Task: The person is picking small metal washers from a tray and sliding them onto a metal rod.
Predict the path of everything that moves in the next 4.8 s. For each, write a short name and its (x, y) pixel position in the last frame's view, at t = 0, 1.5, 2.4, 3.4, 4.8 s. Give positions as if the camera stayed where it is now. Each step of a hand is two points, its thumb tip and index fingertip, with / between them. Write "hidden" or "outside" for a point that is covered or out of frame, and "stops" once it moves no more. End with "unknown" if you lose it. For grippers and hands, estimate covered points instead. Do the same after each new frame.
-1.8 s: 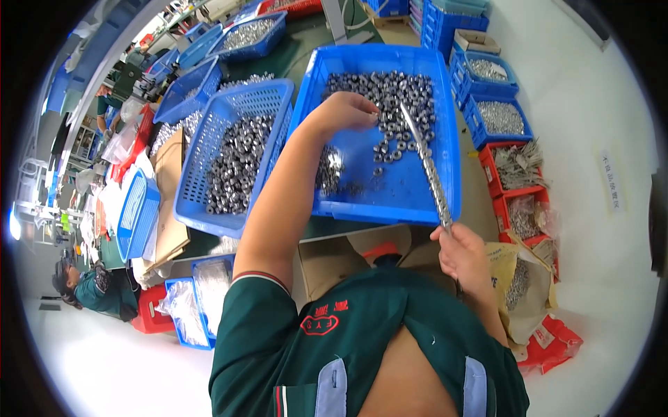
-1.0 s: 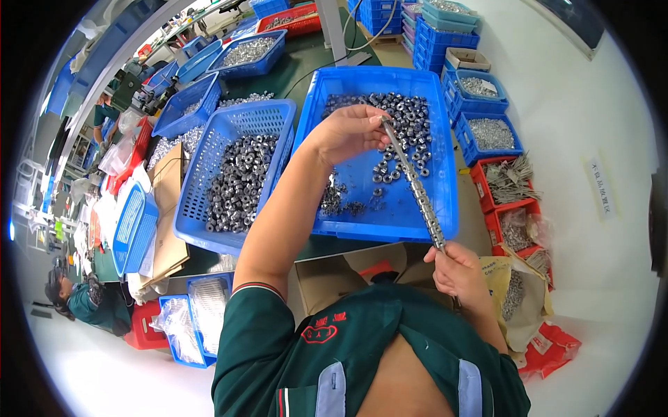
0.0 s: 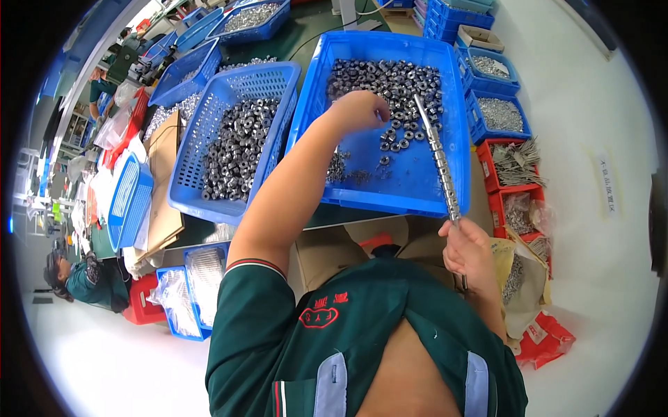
small metal washer: (380, 115) (403, 91) hidden hidden hidden
small metal washer: hidden hidden (392, 122) (406, 92) (401, 86)
left hand: (383, 125)/(385, 118) (399, 88)/(406, 89) (395, 134)/(392, 127) (399, 88)/(405, 88) (397, 77)/(403, 81)

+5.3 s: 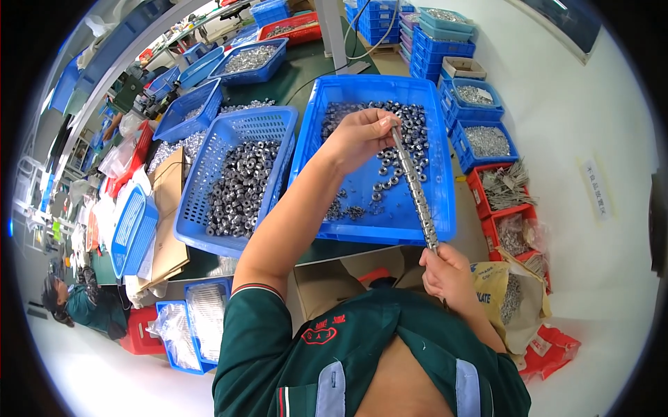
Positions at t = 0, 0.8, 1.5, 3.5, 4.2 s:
left hand: (387, 117)/(396, 120) (386, 120)/(398, 119) (395, 128)/(405, 127) (378, 133)/(385, 131) (378, 128)/(383, 127)

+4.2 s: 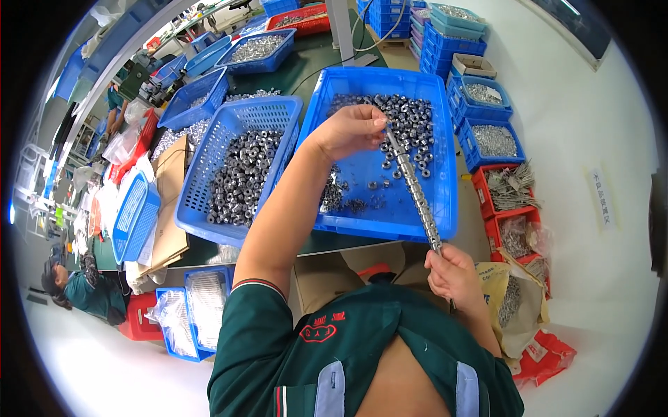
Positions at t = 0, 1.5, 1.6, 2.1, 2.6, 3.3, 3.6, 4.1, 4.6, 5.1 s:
long metal rod: (426, 213) (433, 216) (430, 218) (426, 211) (426, 215) (397, 188) (290, 151) (251, 169) (404, 160) (457, 203)
small metal washer: hidden (376, 144) (383, 129) (386, 123) (384, 130) hidden hidden hidden hidden hidden
left hand: (381, 121)/(387, 120) (375, 149)/(376, 147) (379, 125)/(385, 124) (379, 118)/(390, 117) (380, 130)/(389, 126) (328, 85)/(340, 66) (279, 158)/(302, 134) (261, 157)/(265, 148) (242, 155)/(261, 139) (389, 181)/(393, 175)
right hand: (437, 254)/(433, 266) (440, 258)/(437, 268) (439, 259)/(437, 269) (437, 257)/(434, 267) (438, 259)/(435, 270) (414, 223)/(412, 238) (298, 161)/(301, 170) (252, 175)/(259, 177) (420, 228)/(413, 233) (452, 260)/(448, 260)

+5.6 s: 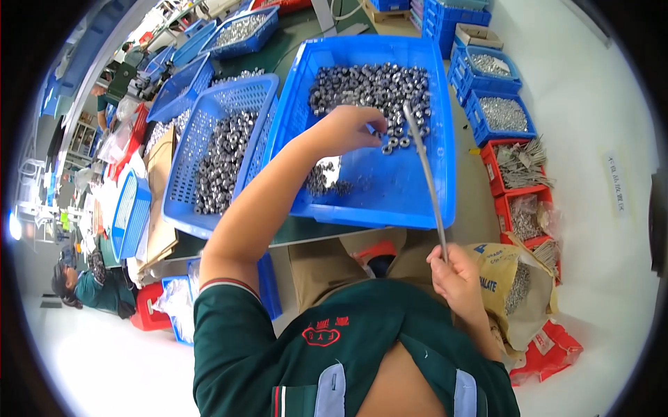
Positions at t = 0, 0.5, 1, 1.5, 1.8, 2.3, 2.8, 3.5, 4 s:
long metal rod: (433, 195) (424, 214) (428, 210) (412, 176) (438, 169) (442, 168) (433, 172) (418, 191) (407, 172)
small metal washer: (379, 134) (383, 121) (378, 115) (408, 165) (436, 163) (441, 165) (433, 173) (418, 193) (406, 171)
small metal washer: hidden hidden hidden hidden hidden hidden (372, 104) (360, 97) (403, 162)
left hand: (377, 147)/(384, 133) (377, 130)/(389, 114) (377, 117)/(387, 113) (402, 173)/(428, 134) (381, 134)/(390, 123) (390, 155)/(395, 148) (366, 99)/(380, 99) (353, 90)/(365, 92) (399, 166)/(412, 158)
right hand: (436, 262)/(432, 261) (437, 264)/(425, 268) (444, 264)/(433, 266) (422, 228)/(411, 232) (440, 221)/(427, 221) (444, 220)/(431, 220) (440, 229)/(428, 226) (438, 246)/(427, 247) (419, 220)/(405, 222)

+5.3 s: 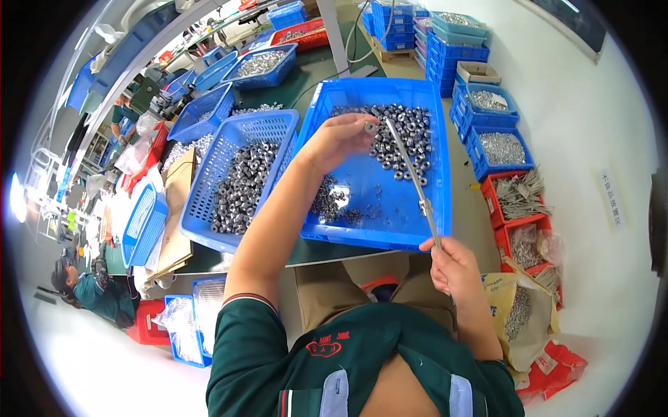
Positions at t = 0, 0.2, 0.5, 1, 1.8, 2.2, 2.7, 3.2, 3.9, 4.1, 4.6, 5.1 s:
long metal rod: (425, 203) (420, 209) (420, 212) (415, 204) (430, 199) (429, 199) (423, 209) (416, 214) (408, 215) (409, 203) (417, 207) hidden
small metal washer: (427, 211) (422, 215) (422, 217) (417, 209) (434, 210) (432, 209) (427, 218) (420, 225) (412, 226) (412, 212) (420, 216) hidden
small metal washer: (425, 203) (419, 208) (419, 210) (414, 202) (431, 202) (430, 202) (423, 210) (417, 217) (410, 218) (409, 204) (417, 209) hidden
small metal washer: (372, 128) (372, 126) (373, 126) (396, 160) (429, 195) (427, 194) (421, 203) (414, 210) (406, 211) (405, 196) (415, 202) hidden
small metal washer: hidden hidden hidden hidden hidden hidden (369, 130) (370, 129) (377, 155) (399, 178) (412, 194) hidden
left hand: (363, 120)/(374, 122) (362, 117)/(376, 120) (365, 119)/(376, 122) (393, 157)/(404, 160) (382, 164)/(389, 155) (370, 175)/(374, 169) (363, 119)/(374, 123) (365, 121)/(375, 125) (372, 146)/(382, 146) (397, 175)/(406, 169) (400, 178)/(409, 177) (418, 186)/(426, 173)
right hand: (436, 249)/(425, 248) (433, 252)/(423, 252) (435, 255)/(424, 257) (427, 248)/(415, 250) (440, 243)/(427, 246) (439, 243)/(425, 245) (436, 254)/(425, 253) (433, 259)/(421, 262) (429, 260)/(415, 269) (425, 248)/(411, 257) (432, 250)/(419, 257) unknown

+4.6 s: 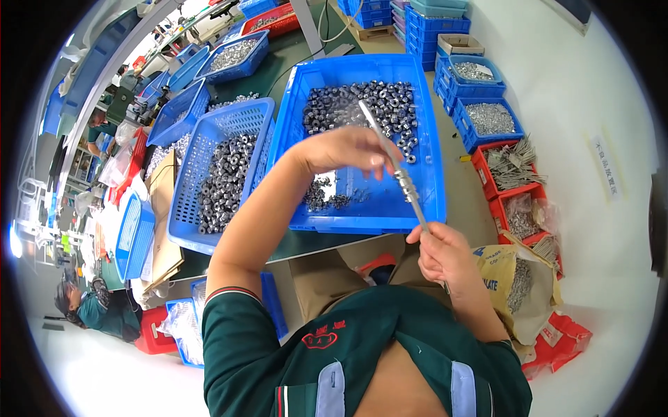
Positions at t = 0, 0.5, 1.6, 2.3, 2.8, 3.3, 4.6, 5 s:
long metal rod: (407, 188) hidden (442, 183) (448, 178) (451, 174) (444, 173) (412, 172) (411, 176)
small metal washer: (411, 197) hidden (446, 196) (452, 191) (455, 186) (449, 186) (416, 181) (416, 187)
small metal washer: (408, 190) hidden (444, 189) (450, 184) (453, 179) (447, 179) (412, 173) (414, 178)
small metal washer: (405, 182) hidden (442, 181) (448, 176) (451, 171) (444, 170) (408, 165) (410, 171)
small metal washer: (401, 175) hidden (439, 173) (445, 168) (448, 163) (441, 162) (405, 157) (407, 163)
left hand: (387, 159)/(396, 156) (408, 164)/(414, 150) (393, 191)/(399, 177) (357, 185)/(368, 180) (318, 184)/(323, 181) (362, 164)/(360, 156) (395, 149)/(406, 142) (355, 130)/(356, 123)

